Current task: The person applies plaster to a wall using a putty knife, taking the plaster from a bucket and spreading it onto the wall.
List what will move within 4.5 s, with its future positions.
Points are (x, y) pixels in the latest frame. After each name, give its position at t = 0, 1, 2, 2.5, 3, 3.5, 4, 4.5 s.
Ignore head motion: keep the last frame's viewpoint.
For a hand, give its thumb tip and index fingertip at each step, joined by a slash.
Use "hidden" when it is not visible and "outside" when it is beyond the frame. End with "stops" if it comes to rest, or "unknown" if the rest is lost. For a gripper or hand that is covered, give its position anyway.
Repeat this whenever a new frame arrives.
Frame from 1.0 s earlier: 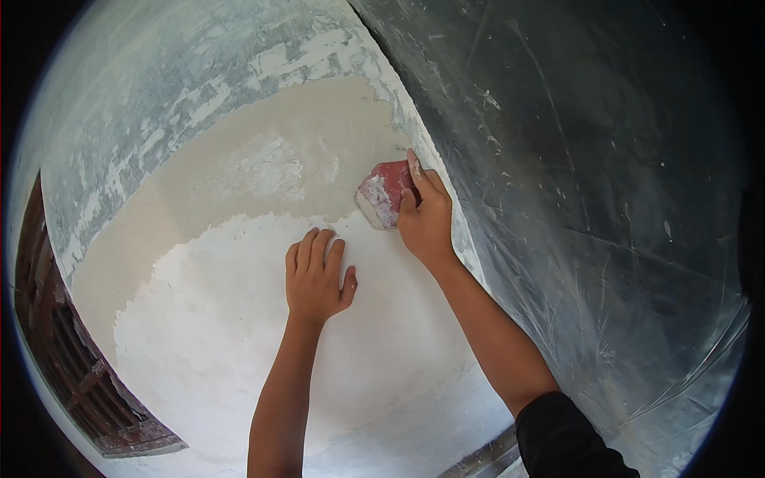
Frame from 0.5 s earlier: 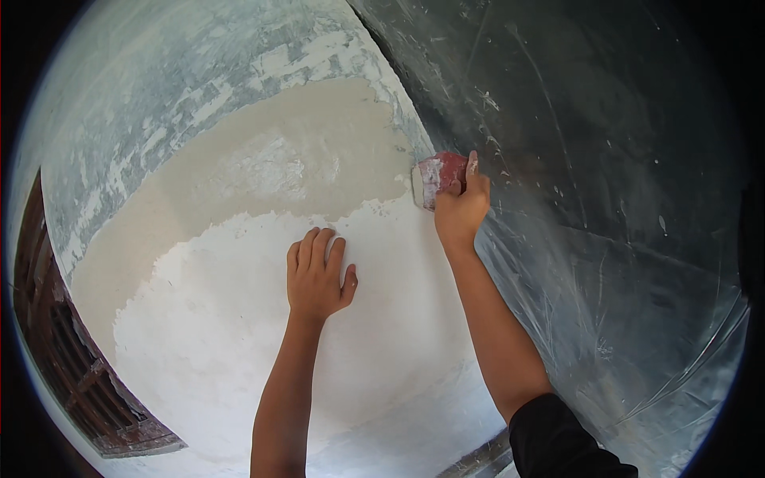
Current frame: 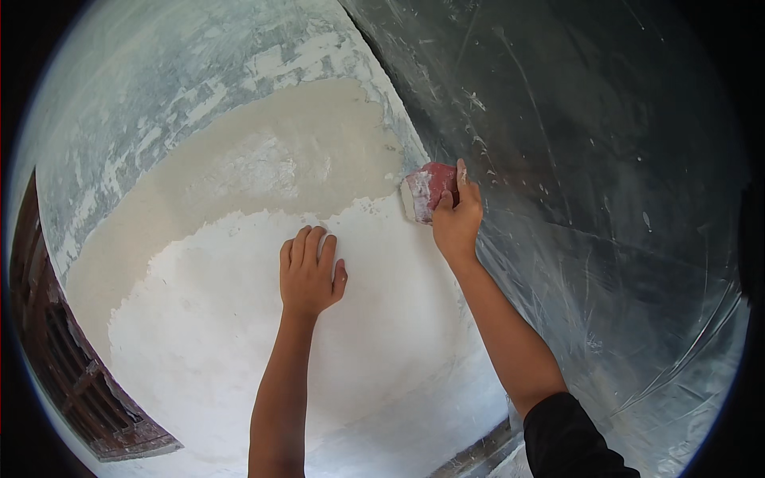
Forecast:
red putty knife: (428, 192) (519, 332) (538, 451) (550, 460) (548, 462) (545, 462) (546, 461) (543, 471)
left hand: (337, 261)/(331, 238) (474, 379)/(479, 366) outside/(507, 464) outside outside outside stops
right hand: (450, 197)/(462, 162) (536, 334)/(542, 304) (549, 450)/(549, 443) (556, 460)/(556, 454) (555, 461)/(554, 455) (555, 460)/(551, 454) (554, 457)/(551, 450) (552, 465)/(549, 459)

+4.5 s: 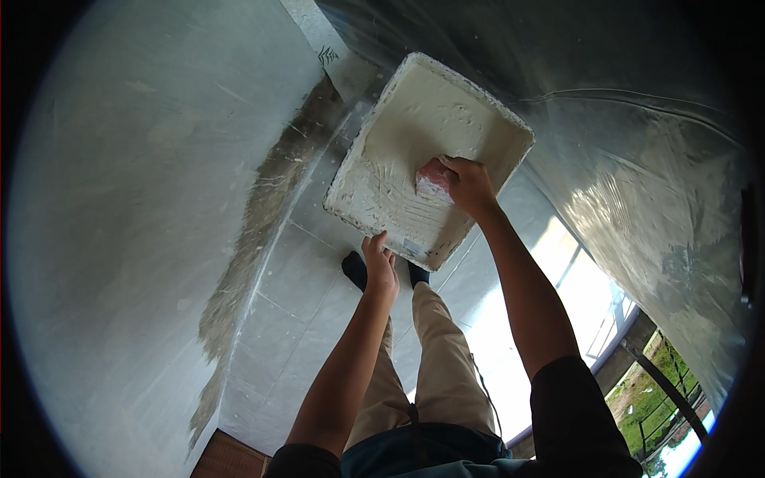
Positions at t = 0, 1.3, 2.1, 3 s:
red putty knife: (434, 180) (405, 191) hidden hidden
left hand: (381, 230)/(374, 230) (347, 234)/(340, 229) unknown
right hand: (449, 171)/(438, 156) (419, 184)/(413, 173) unknown

